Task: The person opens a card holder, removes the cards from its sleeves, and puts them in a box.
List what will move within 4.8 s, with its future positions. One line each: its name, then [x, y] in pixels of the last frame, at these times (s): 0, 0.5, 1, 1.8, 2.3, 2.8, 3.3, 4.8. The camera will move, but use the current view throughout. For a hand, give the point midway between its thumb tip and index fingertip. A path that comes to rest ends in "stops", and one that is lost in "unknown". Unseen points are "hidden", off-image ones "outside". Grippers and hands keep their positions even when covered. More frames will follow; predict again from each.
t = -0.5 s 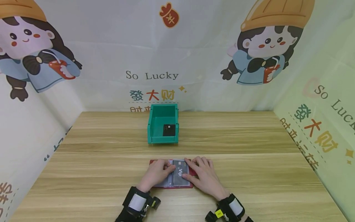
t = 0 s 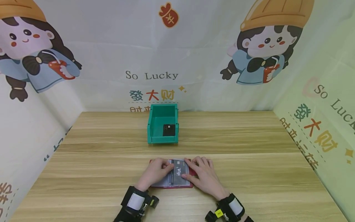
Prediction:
black VIP card: [179, 172] [178, 172] [176, 172] [170, 171] [169, 170] [168, 170] [167, 166] [165, 129]
left hand: [170, 164] [169, 165] [168, 164] [164, 162] [162, 162] [162, 162] [160, 159] [158, 127]

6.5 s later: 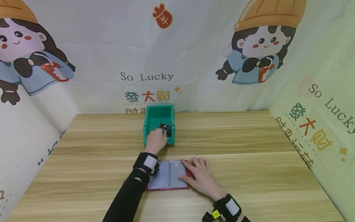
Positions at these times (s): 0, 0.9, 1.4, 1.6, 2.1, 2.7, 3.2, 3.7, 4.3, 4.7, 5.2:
left hand: [161, 134] [163, 136] [165, 134] [167, 149] [167, 169] [167, 169] [167, 166] [169, 163] [159, 166] [153, 162] [154, 164]

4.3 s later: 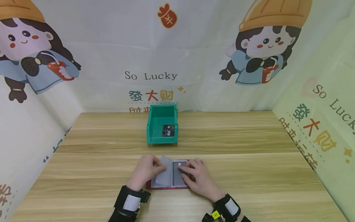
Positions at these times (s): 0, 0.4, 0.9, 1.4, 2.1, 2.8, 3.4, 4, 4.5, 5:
plain black chip card: [180, 174] [180, 174] [180, 174] [180, 174] [179, 173] [178, 174] [177, 173] [176, 173] [173, 172] [167, 171]
left hand: [162, 165] [156, 160] [157, 162] [166, 164] [167, 165] [168, 165] [168, 165] [167, 166] [165, 164] [162, 161]

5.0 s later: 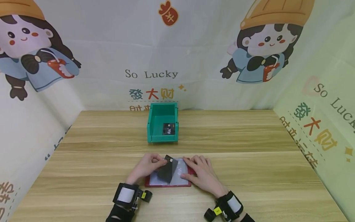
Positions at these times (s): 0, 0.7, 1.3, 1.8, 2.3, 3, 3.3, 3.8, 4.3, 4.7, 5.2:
plain black chip card: [167, 169] [160, 156] [164, 138] [166, 128] [167, 126] [169, 128] stops
left hand: [163, 159] [154, 147] [156, 131] [160, 125] [161, 123] [164, 127] [166, 131] [166, 130] [166, 129] [169, 141] [170, 163]

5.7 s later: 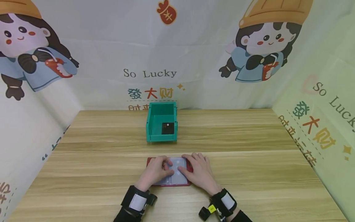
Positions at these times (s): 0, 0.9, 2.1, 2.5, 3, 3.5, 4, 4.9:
left hand: [169, 165] [168, 162] [157, 162] [155, 164] [165, 162] [166, 164] stops

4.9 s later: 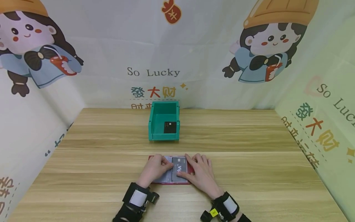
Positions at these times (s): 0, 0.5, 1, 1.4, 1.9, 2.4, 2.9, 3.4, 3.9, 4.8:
black VIP card: [179, 170] [178, 170] [174, 170] [174, 170] [168, 168] [164, 166] [162, 150] [166, 132] [167, 125] [170, 127]
left hand: [168, 163] [167, 163] [163, 163] [165, 164] [162, 163] [157, 159] [155, 143] [158, 131] [161, 123] [165, 126]

